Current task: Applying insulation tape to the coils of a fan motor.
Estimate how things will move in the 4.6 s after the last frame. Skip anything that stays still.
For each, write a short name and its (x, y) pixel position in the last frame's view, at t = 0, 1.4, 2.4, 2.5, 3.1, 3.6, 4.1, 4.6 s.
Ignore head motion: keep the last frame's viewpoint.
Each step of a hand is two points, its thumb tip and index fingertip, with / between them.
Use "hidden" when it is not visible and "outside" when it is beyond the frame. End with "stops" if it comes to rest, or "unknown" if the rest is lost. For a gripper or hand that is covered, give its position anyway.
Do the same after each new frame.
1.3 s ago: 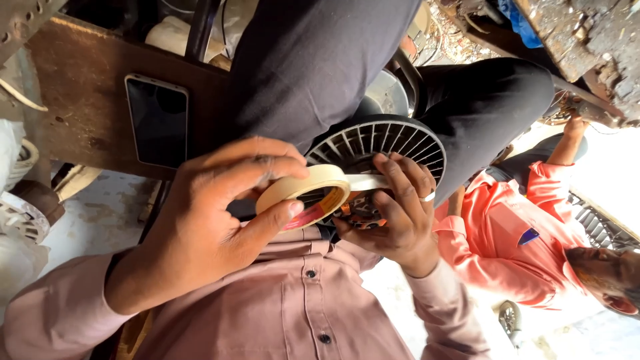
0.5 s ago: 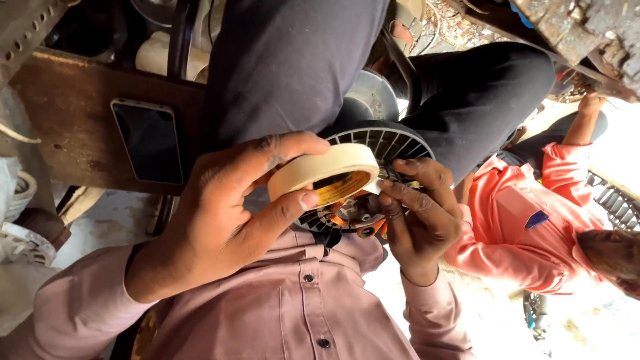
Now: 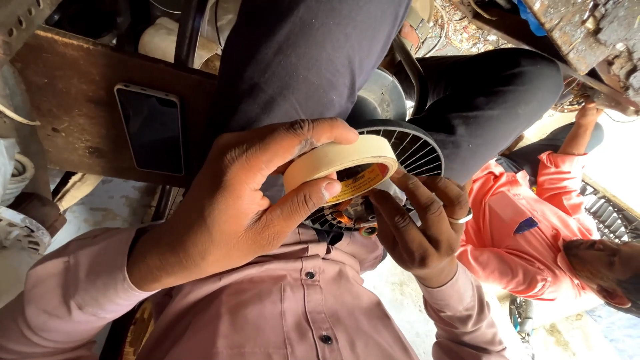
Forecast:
roll of cream masking tape: (340, 170) (308, 187) (299, 210) (299, 210) (296, 206) (300, 210) (303, 209) (340, 194)
fan motor in round black vented housing: (372, 182) (373, 178) (363, 179) (363, 180) (363, 178) (360, 170) (367, 166) (379, 177)
left hand: (340, 183)/(351, 133) (302, 202)/(309, 163) (295, 235)/(291, 201) (294, 235)/(292, 200) (288, 223)/(289, 190) (291, 229)/(292, 192) (284, 228)/(287, 187) (318, 215)/(308, 136)
right hand: (372, 194)/(375, 184) (396, 185)/(392, 176) (391, 186)/(381, 174) (384, 190)/(380, 177) (374, 188)/(370, 177) (364, 182)/(365, 169) (358, 219)/(379, 171) (328, 208)/(418, 199)

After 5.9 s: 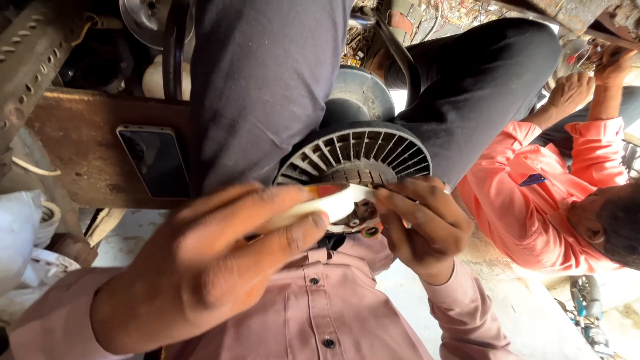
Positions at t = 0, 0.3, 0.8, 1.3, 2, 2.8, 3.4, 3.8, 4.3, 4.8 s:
roll of cream masking tape: (305, 206) (312, 202) (310, 207) (308, 199) (290, 206) (279, 198) (272, 216) (269, 223) (271, 234) (268, 226)
fan motor in round black vented housing: (354, 180) (354, 176) (361, 178) (363, 180) (367, 178) (365, 179) (363, 178) (360, 176) (362, 176) (364, 171)
left hand: (305, 244)/(324, 207) (317, 252)/(326, 207) (303, 243)/(329, 213) (295, 231)/(317, 193) (288, 221)/(291, 163) (274, 205)/(271, 155) (268, 225)/(268, 176) (269, 235)/(264, 192) (271, 249)/(263, 206) (262, 234)/(257, 196)
right hand: (379, 197)/(385, 190) (374, 195)/(381, 187) (365, 200)/(370, 185) (365, 207)/(363, 193) (374, 201)/(370, 190) (363, 199)/(352, 187) (362, 195)/(349, 183) (361, 194)/(346, 185) (363, 193)/(352, 179) (349, 191)/(349, 187)

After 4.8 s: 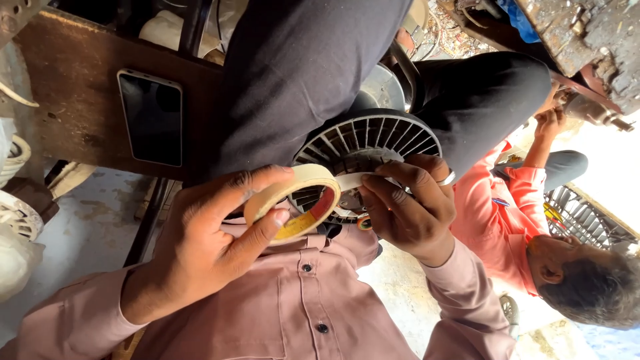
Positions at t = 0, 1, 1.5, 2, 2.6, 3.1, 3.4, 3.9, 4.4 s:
roll of cream masking tape: (293, 203) (302, 211) (302, 207) (306, 200) (360, 175) (351, 168) (364, 172) stops
orange-handled scissors: (367, 222) (367, 222) (367, 222) (367, 222) (390, 225) (377, 269) (362, 247) (359, 238) (357, 233)
fan motor in round black vented housing: (366, 168) (367, 165) (372, 166) (357, 177) stops
left hand: (285, 212)/(287, 172) (295, 226)/(296, 188) (290, 222)/(301, 184) (289, 220)/(318, 192) (360, 215)/(363, 213) (388, 212)/(381, 187) (391, 208)/(384, 198) (384, 207)/(380, 192) (384, 207)/(379, 191)
right hand: (362, 182)/(367, 176) (373, 179)/(375, 172) (372, 184)/(378, 174) (437, 189)/(441, 181) (372, 237)/(400, 219) (367, 280)/(374, 245) (374, 278)/(340, 246) (370, 265)/(337, 233) (366, 263)/(336, 226)

